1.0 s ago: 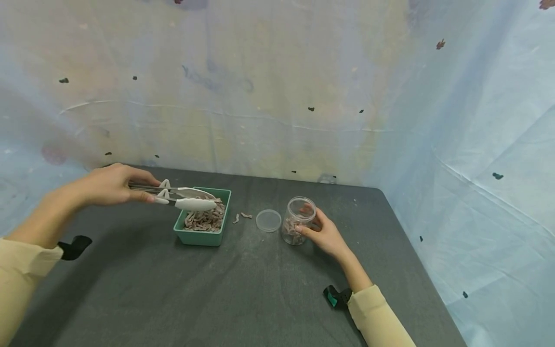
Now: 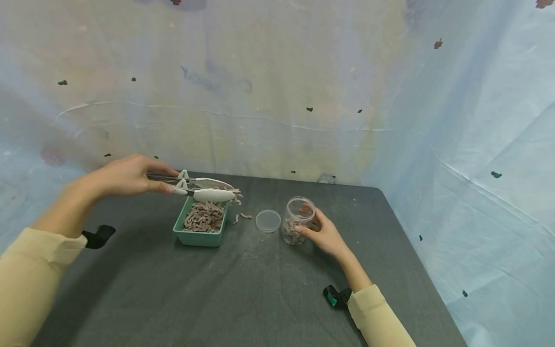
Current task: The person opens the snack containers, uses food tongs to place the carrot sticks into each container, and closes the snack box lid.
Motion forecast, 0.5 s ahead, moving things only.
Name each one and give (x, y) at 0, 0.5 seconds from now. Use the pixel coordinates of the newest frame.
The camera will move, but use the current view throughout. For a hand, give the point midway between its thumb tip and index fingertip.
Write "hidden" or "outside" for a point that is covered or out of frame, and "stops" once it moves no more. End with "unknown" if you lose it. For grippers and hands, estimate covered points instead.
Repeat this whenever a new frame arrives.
metal tongs with white tips: (188, 184) (208, 182)
bunch of pinkish-brown snack sticks: (233, 194) (254, 192)
left hand: (174, 184) (194, 180)

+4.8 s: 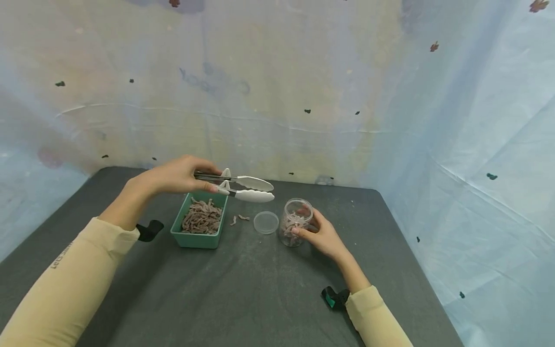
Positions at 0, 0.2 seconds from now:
metal tongs with white tips: (229, 183) (215, 183)
left hand: (217, 184) (203, 184)

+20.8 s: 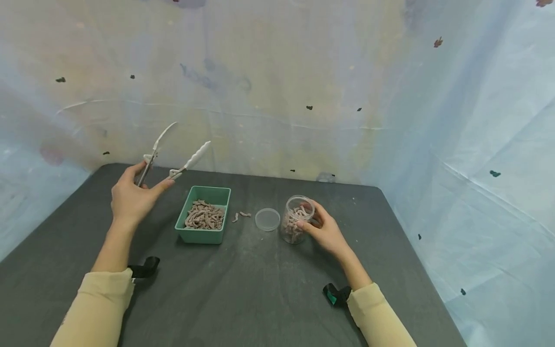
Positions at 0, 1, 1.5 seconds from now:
metal tongs with white tips: (162, 166) (147, 198) (146, 203)
left hand: (151, 171) (131, 202) (131, 211)

